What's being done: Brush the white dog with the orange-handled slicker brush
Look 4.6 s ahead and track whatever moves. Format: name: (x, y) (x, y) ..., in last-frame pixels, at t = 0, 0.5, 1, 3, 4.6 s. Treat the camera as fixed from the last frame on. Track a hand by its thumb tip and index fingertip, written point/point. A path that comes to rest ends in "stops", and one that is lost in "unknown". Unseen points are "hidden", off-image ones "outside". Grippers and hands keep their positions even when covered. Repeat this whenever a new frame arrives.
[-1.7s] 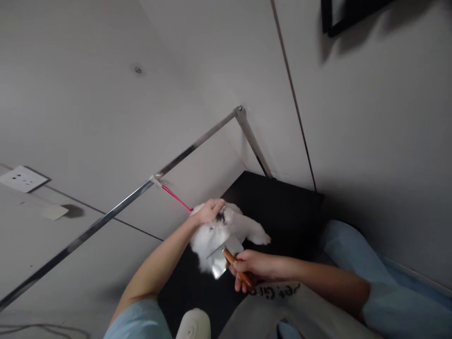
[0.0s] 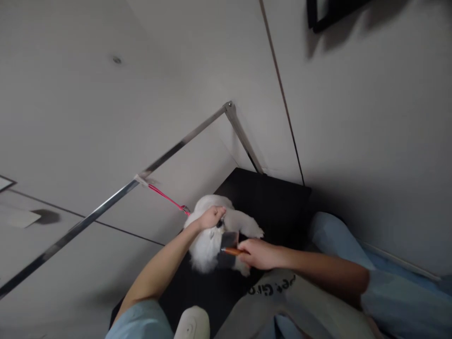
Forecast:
orange-handled slicker brush: (229, 250) (225, 210) (226, 207) (222, 254) (236, 214)
small white dog: (215, 232) (217, 236) (216, 232) (209, 227) (217, 213)
left hand: (228, 208)/(219, 218) (215, 192)/(211, 204) (208, 186)/(211, 199) (171, 209)/(179, 221) (194, 224)/(204, 222)
right hand: (238, 254)/(243, 261) (236, 211)/(239, 213) (231, 209)/(232, 214) (226, 250)/(233, 257) (226, 225)/(229, 228)

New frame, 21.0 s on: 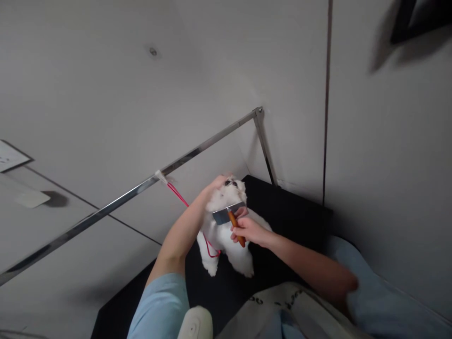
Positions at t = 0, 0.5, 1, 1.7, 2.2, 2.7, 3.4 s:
orange-handled slicker brush: (232, 218) (239, 246) (238, 223) (233, 253) (241, 236) (230, 268) (241, 269)
right hand: (233, 245)/(236, 245) (237, 254)/(242, 255) (236, 249)/(241, 249) (229, 277)/(231, 277) (234, 265)/(236, 264) (231, 274)/(236, 274) (241, 275)/(245, 278)

